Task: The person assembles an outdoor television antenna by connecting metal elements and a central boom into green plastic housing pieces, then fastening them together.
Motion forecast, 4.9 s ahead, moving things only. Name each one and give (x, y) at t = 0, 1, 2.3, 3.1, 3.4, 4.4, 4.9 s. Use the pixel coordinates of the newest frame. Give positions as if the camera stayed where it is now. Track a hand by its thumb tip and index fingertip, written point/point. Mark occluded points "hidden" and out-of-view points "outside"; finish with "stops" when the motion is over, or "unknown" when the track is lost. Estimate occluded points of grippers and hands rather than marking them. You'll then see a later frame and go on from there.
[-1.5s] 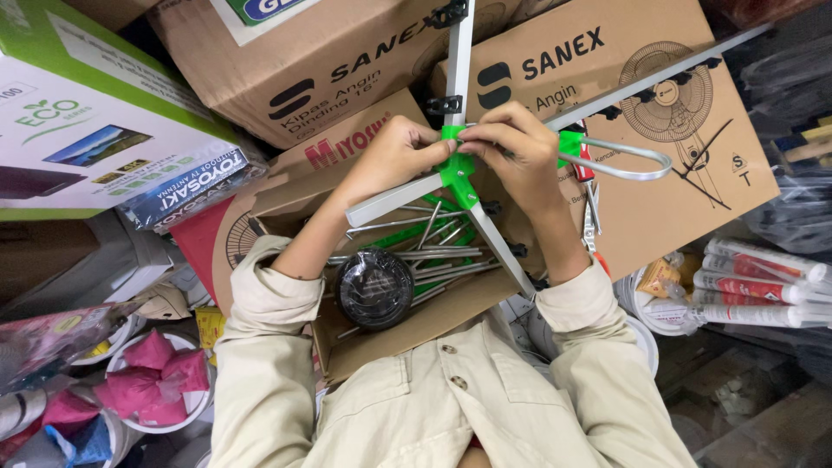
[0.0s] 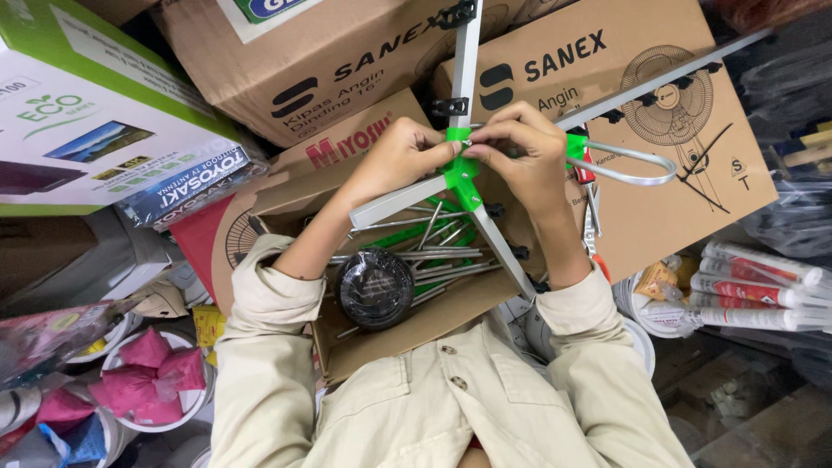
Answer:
right hand: (466, 148)/(476, 132) (466, 181)/(481, 147) (466, 180)/(480, 148) (466, 177)/(481, 140) (473, 154)/(478, 137) (468, 145)/(476, 135) (469, 146)/(477, 138)

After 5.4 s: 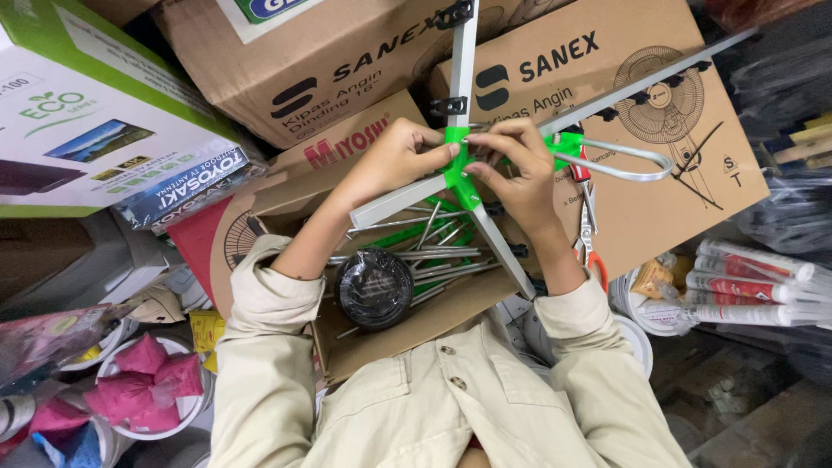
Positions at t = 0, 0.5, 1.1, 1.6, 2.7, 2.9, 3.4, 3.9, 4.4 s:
right hand: (465, 169)/(477, 142) (470, 147)/(474, 134) (472, 146)/(473, 137) (470, 143)/(471, 136) (476, 147)/(477, 133) (468, 145)/(471, 139) (478, 146)/(473, 134) (483, 149)/(474, 139) (472, 149)/(473, 140)

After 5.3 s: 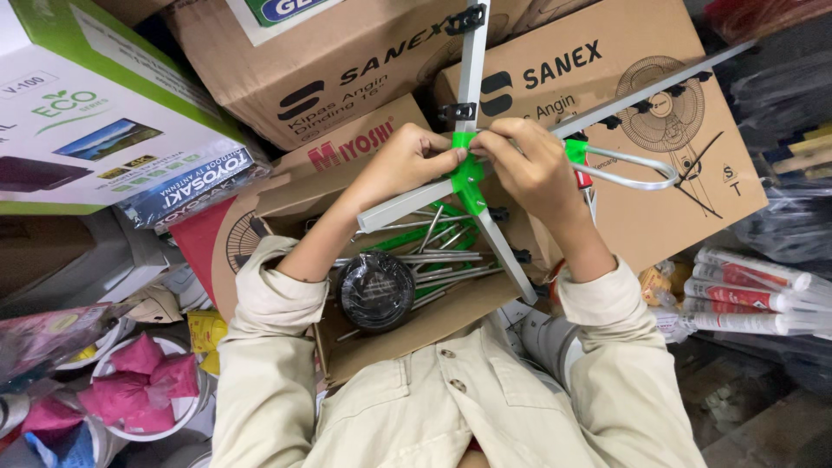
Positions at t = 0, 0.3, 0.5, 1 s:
right hand: (481, 149)/(484, 138) (478, 147)/(485, 141) (473, 156)/(476, 138) (470, 162)/(481, 147)

